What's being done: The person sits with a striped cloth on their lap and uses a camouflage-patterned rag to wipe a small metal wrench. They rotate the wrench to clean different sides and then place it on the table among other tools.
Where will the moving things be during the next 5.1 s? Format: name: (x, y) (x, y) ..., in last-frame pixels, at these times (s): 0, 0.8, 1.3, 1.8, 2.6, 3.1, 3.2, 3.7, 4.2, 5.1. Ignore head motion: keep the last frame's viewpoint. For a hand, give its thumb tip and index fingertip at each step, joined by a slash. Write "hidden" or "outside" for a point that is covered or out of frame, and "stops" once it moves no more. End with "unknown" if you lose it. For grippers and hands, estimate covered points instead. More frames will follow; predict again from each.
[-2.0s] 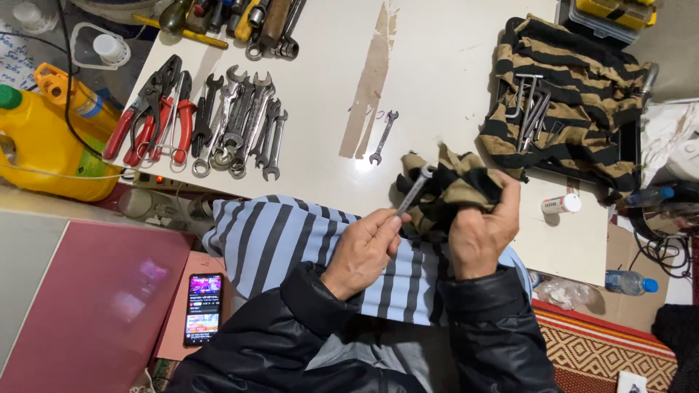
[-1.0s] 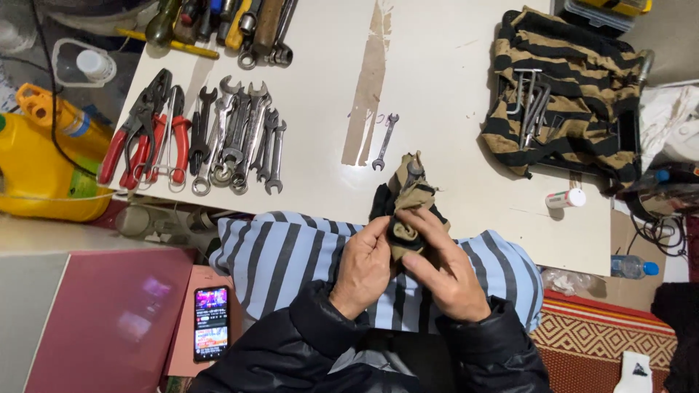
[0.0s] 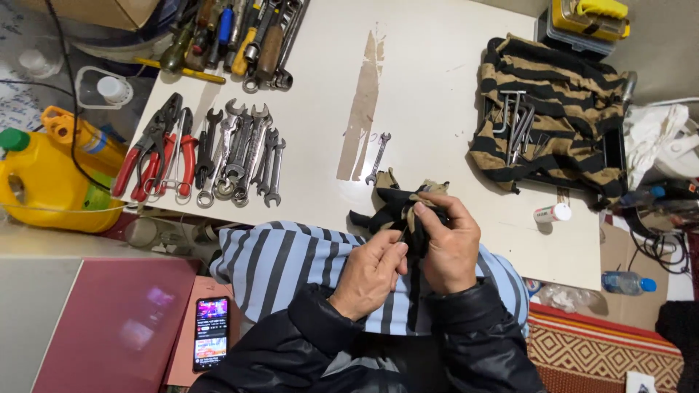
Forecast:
camouflage striped rag: (398, 206) (399, 208) (407, 206) (411, 208) (433, 206) (431, 211) (431, 209) (434, 205) (409, 205) (424, 204)
open-ended steel wrench: (410, 221) (421, 200) (428, 202) (424, 228) (436, 232) (428, 228) (428, 223) (436, 225) (432, 204) (444, 214)
left hand: (402, 243)/(411, 252) (408, 232)/(413, 237) (419, 231)/(425, 243) (418, 233)/(430, 237) (426, 247)/(436, 253) (420, 240)/(427, 253) (417, 236)/(427, 253) (424, 237)/(438, 244) (422, 224)/(428, 240) (429, 225)/(435, 249)
right hand: (417, 203)/(425, 192) (418, 209)/(423, 196) (426, 206)/(433, 194) (437, 203)/(442, 192) (463, 191)/(463, 184) (463, 190)/(466, 182) (463, 192)/(466, 182) (472, 190)/(475, 180) (434, 209)/(441, 183) (455, 198)/(470, 175)

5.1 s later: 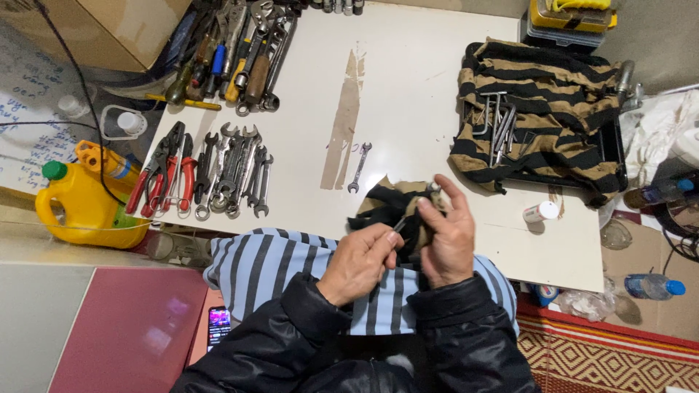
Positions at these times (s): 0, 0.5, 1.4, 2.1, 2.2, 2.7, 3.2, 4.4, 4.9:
open-ended steel wrench: (406, 218) (408, 206) (401, 224) (410, 210) (409, 208) (409, 207) (403, 214) (400, 225) (393, 232)
left hand: (392, 229)/(400, 252) (392, 224)/(397, 251) (390, 237)/(400, 251) (390, 229)/(394, 239) (389, 227)/(393, 238) (387, 225)/(388, 237) (393, 233)/(389, 228) (394, 239)/(391, 235) (390, 242)/(388, 238)
right hand: (421, 202)/(438, 179) (400, 213)/(418, 187) (416, 202)/(434, 182) (402, 212)/(417, 189) (398, 215)/(413, 191) (401, 215)/(417, 186) (406, 212)/(423, 188) (419, 195)/(425, 181) (408, 200)/(408, 210)

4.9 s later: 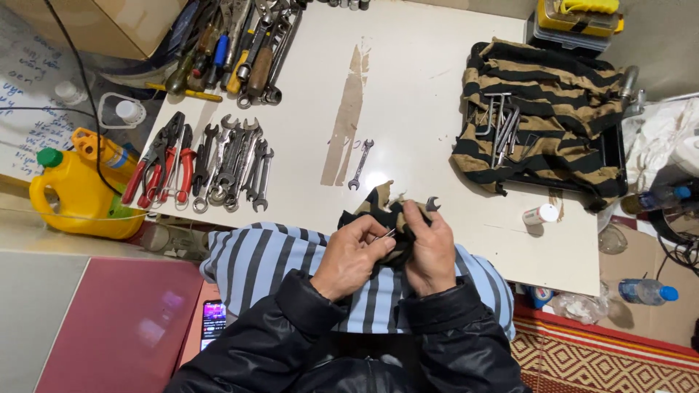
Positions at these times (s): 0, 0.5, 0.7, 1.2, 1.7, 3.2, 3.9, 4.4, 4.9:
camouflage striped rag: (384, 216) (388, 217) (393, 223) (391, 204) (399, 211) (385, 224) (403, 206) (383, 212) (385, 213)
open-ended steel wrench: (393, 230) (394, 226) (394, 223) (380, 224) (391, 227) (359, 230) (370, 241) hidden hidden
left hand: (390, 241)/(388, 237) (389, 232)/(389, 243) (381, 230)/(386, 242) (377, 229)/(375, 241) (389, 236)/(380, 250) (379, 220)/(377, 223) (368, 208)/(379, 230) (386, 225)/(394, 247) (394, 234)/(401, 249)
right hand: (409, 198)/(408, 209) (409, 202)/(409, 210) (422, 196)/(417, 204) (406, 205)/(405, 190) (435, 198)/(432, 187) (404, 209)/(403, 201) (436, 202)/(442, 182) (406, 215)/(407, 200) (412, 210)/(414, 198)

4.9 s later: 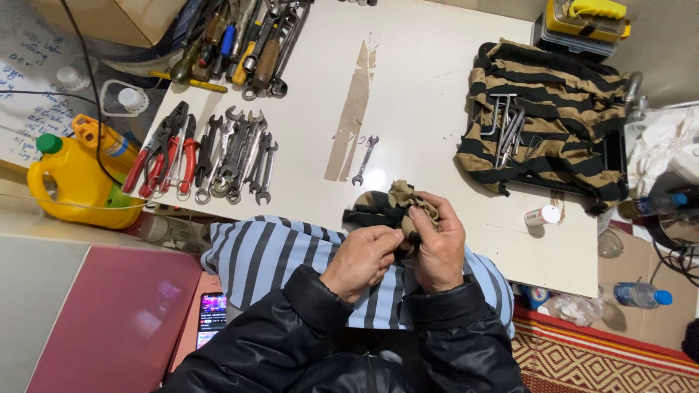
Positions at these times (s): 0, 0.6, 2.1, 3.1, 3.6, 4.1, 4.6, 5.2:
camouflage striped rag: (391, 210) (390, 214) (390, 213) (408, 223) (422, 229) (417, 230) (416, 231) (410, 230)
open-ended steel wrench: hidden hidden (386, 233) (361, 211) (237, 169) (245, 169) (259, 163) hidden
left hand: (400, 231)/(407, 245) (399, 235)/(407, 245) (390, 221)/(396, 237) (361, 209)/(371, 215) (232, 154)/(237, 161) (244, 152)/(242, 159) (259, 151)/(251, 162) (347, 184)/(339, 187)
right hand: (418, 208)/(421, 195) (411, 208)/(414, 198) (413, 209)/(419, 198) (442, 196)/(441, 194) (463, 197)/(458, 190) (455, 199)/(453, 202) (448, 203)/(445, 198) (438, 203)/(441, 200)

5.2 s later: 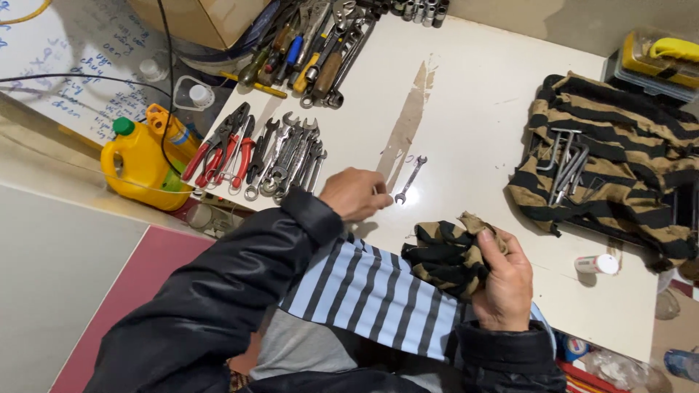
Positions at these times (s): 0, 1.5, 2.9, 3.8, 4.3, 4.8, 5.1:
camouflage striped rag: (450, 255) (427, 248) (467, 263) (513, 248) (509, 225) (467, 178) (477, 163)
small open-ended steel wrench: (411, 180) (413, 187) (485, 240) hidden hidden hidden (439, 182)
left hand: (391, 200)/(382, 202) (399, 210)/(393, 205) (449, 261)/(451, 265) (500, 230)/(500, 239) (484, 214)/(494, 221) (427, 185)/(438, 190) (428, 192)/(439, 198)
right hand: (484, 233)/(486, 230) (430, 265)/(444, 222) (463, 246)/(464, 235) (527, 227)/(520, 226) (526, 197)/(520, 202) (482, 152)/(483, 144) (472, 154)/(476, 165)

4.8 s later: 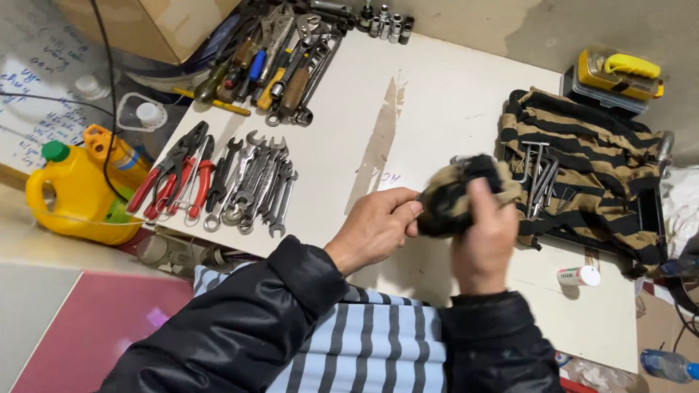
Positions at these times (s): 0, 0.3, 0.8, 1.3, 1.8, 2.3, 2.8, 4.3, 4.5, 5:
camouflage striped rag: (459, 196) (465, 180) (480, 174) (460, 174) (490, 180) (478, 179) (468, 180) (476, 177) (474, 186) (475, 185)
small open-ended steel wrench: hidden (426, 201) (434, 190) (433, 197) (445, 186) (440, 187) hidden hidden (446, 194) (449, 193)
left hand: (415, 206)/(426, 210) (416, 212)/(426, 218) (416, 206)/(426, 211) (427, 202)/(435, 203) (423, 198)/(440, 205) (424, 194)/(441, 193) (429, 198)/(441, 189) (432, 193)/(443, 185) (440, 199)/(449, 190) (443, 200)/(448, 190)
right hand: (474, 169)/(473, 160) (460, 170)/(465, 182) (479, 172)/(484, 178) (461, 170)/(473, 151) (512, 160)/(512, 156) (479, 178)/(491, 155) (461, 174)/(474, 181) (451, 174)/(477, 146) (473, 174)/(495, 149) (470, 170)/(477, 157)

